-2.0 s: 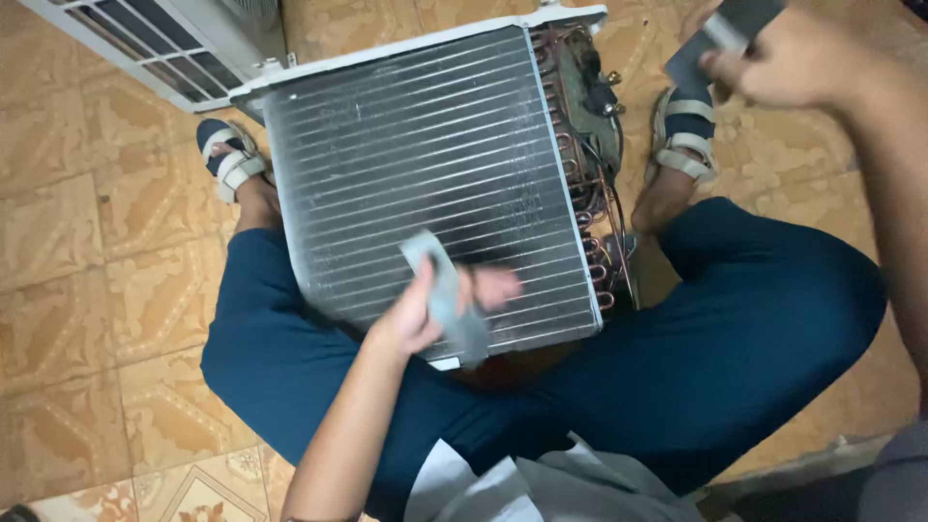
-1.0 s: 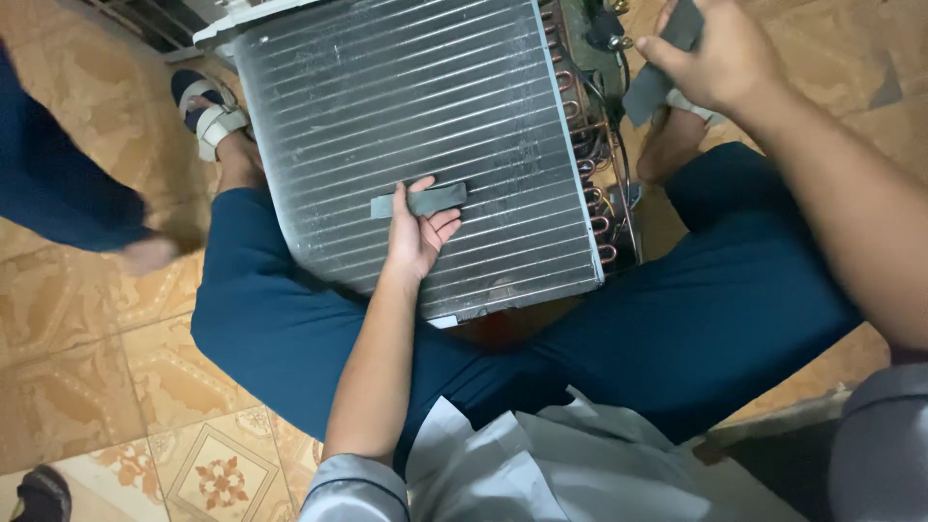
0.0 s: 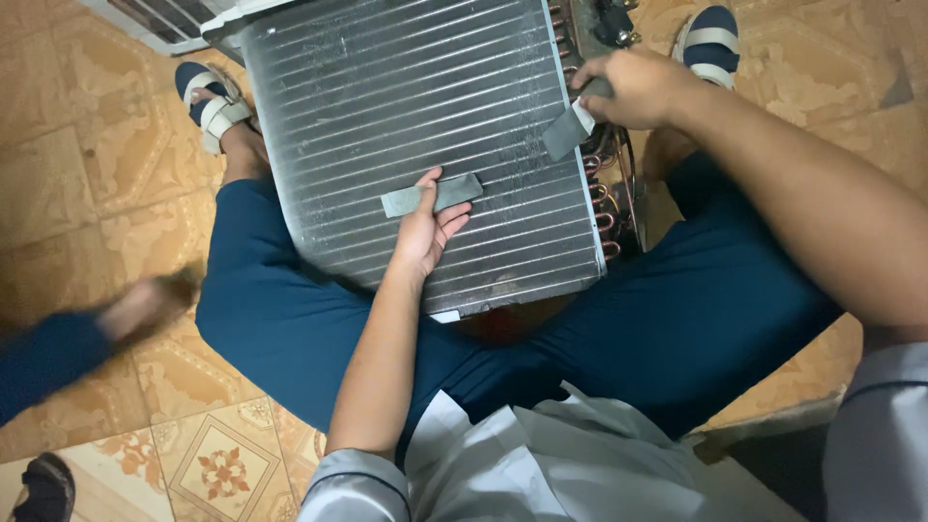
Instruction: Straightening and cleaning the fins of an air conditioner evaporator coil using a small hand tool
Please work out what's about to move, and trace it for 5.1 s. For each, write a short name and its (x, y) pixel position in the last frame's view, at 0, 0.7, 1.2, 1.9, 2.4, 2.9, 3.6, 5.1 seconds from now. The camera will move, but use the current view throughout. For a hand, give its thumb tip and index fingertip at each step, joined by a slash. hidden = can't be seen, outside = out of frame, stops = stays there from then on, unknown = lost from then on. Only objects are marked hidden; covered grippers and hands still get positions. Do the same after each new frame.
flat grey metal fin tool: (432, 194) (431, 196) (430, 194) (424, 193) (429, 194) (429, 195) (438, 197) (447, 181)
grey metal fin tool with white band: (580, 117) (586, 120) (589, 95) (587, 103) (586, 102) (585, 102) (594, 105) (603, 116)
left hand: (428, 184)/(439, 169) (444, 193)/(444, 180) (446, 194)/(443, 178) (420, 179)/(446, 185) (435, 182)/(443, 179) (439, 187)/(442, 181) (450, 196)/(452, 179) (432, 185)/(432, 172)
right hand: (590, 104)/(581, 82) (618, 131)/(604, 93) (616, 107)/(612, 74) (614, 110)/(609, 79) (613, 110)/(612, 88) (611, 110)/(615, 87) (617, 119)/(617, 97) (629, 128)/(622, 91)

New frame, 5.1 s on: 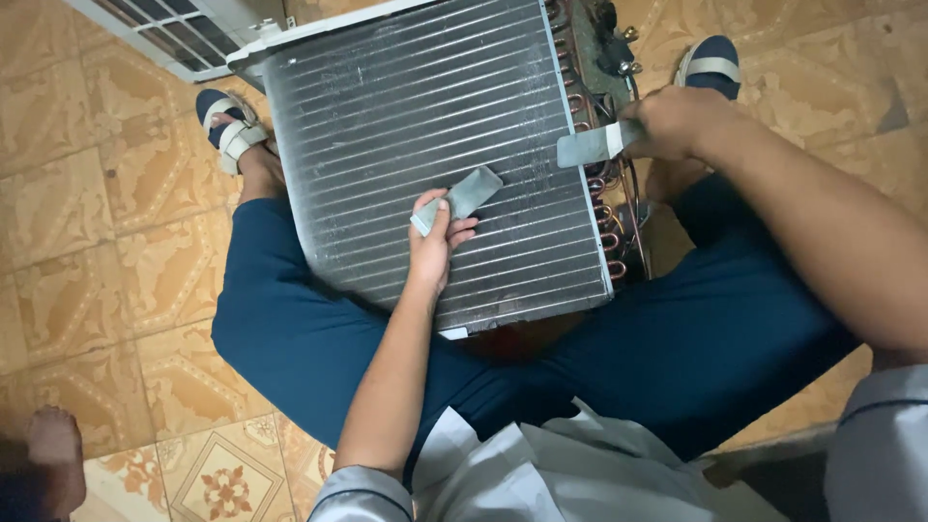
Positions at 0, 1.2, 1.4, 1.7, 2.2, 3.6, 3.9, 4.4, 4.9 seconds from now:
flat grey metal fin tool: (457, 200) (454, 192) (455, 188) (472, 208) (458, 192) (458, 196) (450, 201) (559, 258) (533, 250)
left hand: (442, 205)/(442, 191) (447, 212)/(432, 209) (447, 211)/(439, 203) (438, 213)/(446, 213) (451, 210)/(455, 212) (450, 216)/(451, 206) (449, 226)/(443, 213) (527, 284)/(527, 240) (515, 278)/(513, 245)
right hand: (633, 153)/(626, 118) (642, 150)/(642, 129) (638, 149)/(626, 123) (629, 147)/(625, 123) (630, 145)/(621, 117) (633, 141)/(620, 114) (622, 144)/(621, 127) stops

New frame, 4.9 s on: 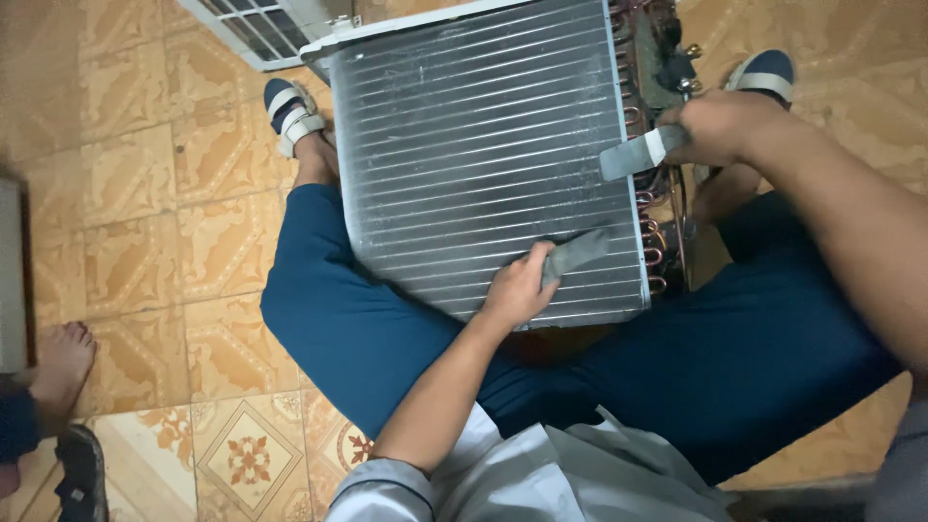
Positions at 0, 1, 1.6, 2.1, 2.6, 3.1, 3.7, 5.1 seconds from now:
flat grey metal fin tool: (571, 255) (570, 258) (555, 249) (548, 240) (551, 237) (528, 204) (559, 192) (566, 198)
left hand: (549, 281)/(551, 249) (554, 285)/(549, 253) (550, 270)/(544, 251) (539, 264)/(544, 252) (541, 262)/(546, 259) (517, 225)/(526, 219) (558, 194)/(553, 190) (565, 196)/(562, 201)
right hand: (678, 160)/(670, 136) (691, 163)/(685, 144) (662, 168)/(661, 139) (663, 168)/(664, 142) (674, 170)/(682, 154) (666, 158)/(696, 138) (656, 157)/(660, 146) (648, 175)/(671, 187)

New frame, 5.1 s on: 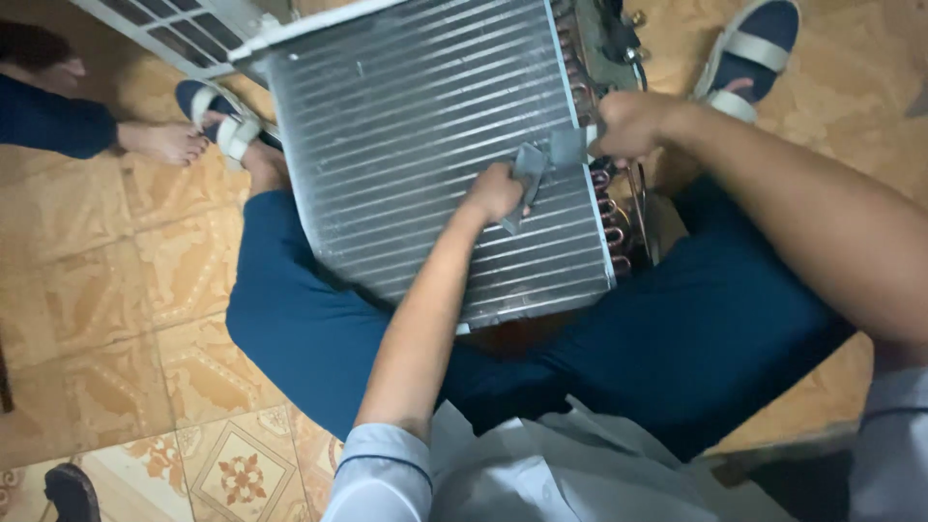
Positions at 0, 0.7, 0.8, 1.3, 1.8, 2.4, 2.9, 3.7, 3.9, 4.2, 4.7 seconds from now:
flat grey metal fin tool: (523, 186) (248, 199) (262, 197) (333, 198) (445, 212) (434, 209) (450, 206) (472, 209) stops
grey metal fin tool with white band: (586, 144) (585, 132) (584, 134) (586, 135) (588, 137) (588, 133) (583, 117) stops
left hand: (522, 184)/(521, 189) (240, 213)/(208, 194) (252, 209)/(220, 187) (322, 206)/(293, 177) (436, 212)/(442, 211) (439, 221)/(436, 207) (450, 221)/(447, 203) (468, 227)/(463, 204) stops
right hand: (598, 155)/(622, 165) (598, 139)/(596, 127) (595, 142)/(594, 126) (595, 145)/(593, 127) (592, 150)/(613, 144) (611, 156)/(608, 130) (609, 137)/(624, 121) (606, 131)/(600, 94) (611, 130)/(630, 115) (605, 132)/(614, 105) (608, 131)/(626, 117)

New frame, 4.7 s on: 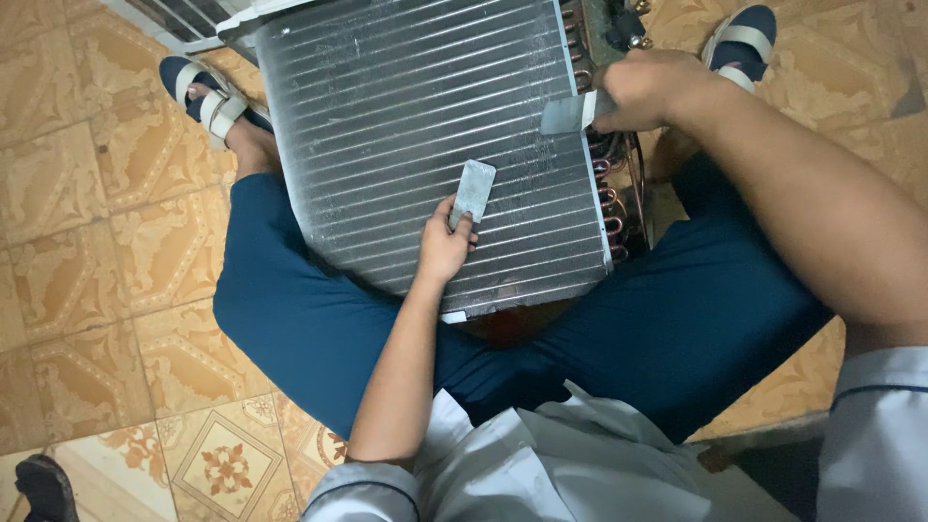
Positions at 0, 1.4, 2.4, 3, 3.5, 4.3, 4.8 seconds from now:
flat grey metal fin tool: (470, 200) (472, 201) (494, 180) (524, 163) stops
left hand: (466, 218)/(460, 197) (468, 218)/(462, 199) (486, 203)/(480, 175) (513, 182)/(512, 159) (514, 179)/(513, 156) (515, 172)/(516, 170) (515, 177)/(515, 159)
right hand: (610, 123)/(629, 109) (622, 127)/(612, 99) (601, 125)/(584, 89) (597, 132)/(579, 101) stops

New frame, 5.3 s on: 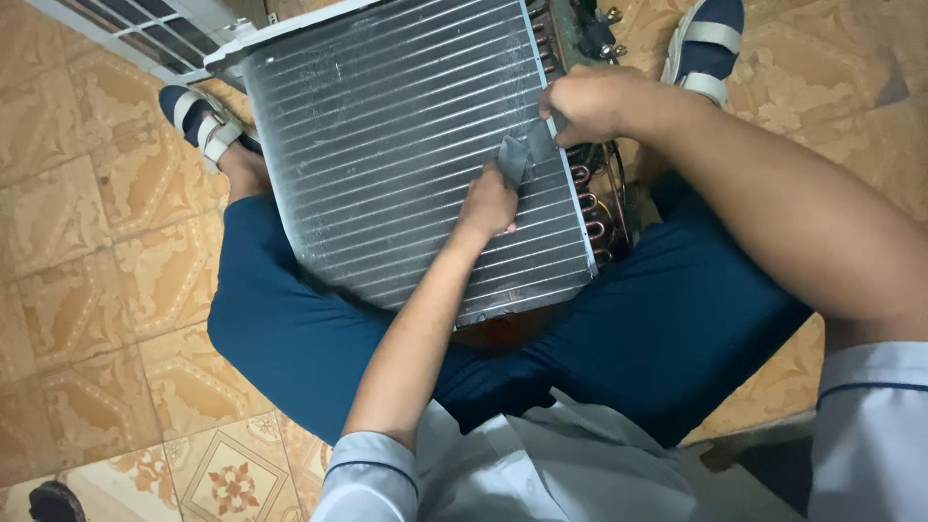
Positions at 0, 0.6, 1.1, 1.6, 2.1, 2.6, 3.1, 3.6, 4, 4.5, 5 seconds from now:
flat grey metal fin tool: (510, 167) (505, 164) (509, 167) (510, 168) (509, 165) (506, 163) (507, 162) (511, 164) (507, 166) (480, 175) (469, 190)
left hand: (503, 185)/(503, 180) (496, 185)/(497, 180) (497, 187)/(500, 179) (498, 185)/(506, 176) (501, 184)/(501, 175) (493, 181)/(494, 165) (498, 182)/(494, 164) (496, 184)/(502, 163) (497, 181)/(504, 160) (471, 193)/(469, 171) (464, 209)/(455, 188)
right hand: (572, 142)/(552, 115) (568, 145)/(555, 111) (572, 142)/(552, 109) (569, 144)/(546, 110) (568, 144)/(546, 107) (567, 144)/(547, 112) (569, 145)/(560, 121) (565, 146)/(552, 115) (563, 143)/(540, 111) (566, 145)/(539, 95) (572, 143)/(561, 118)

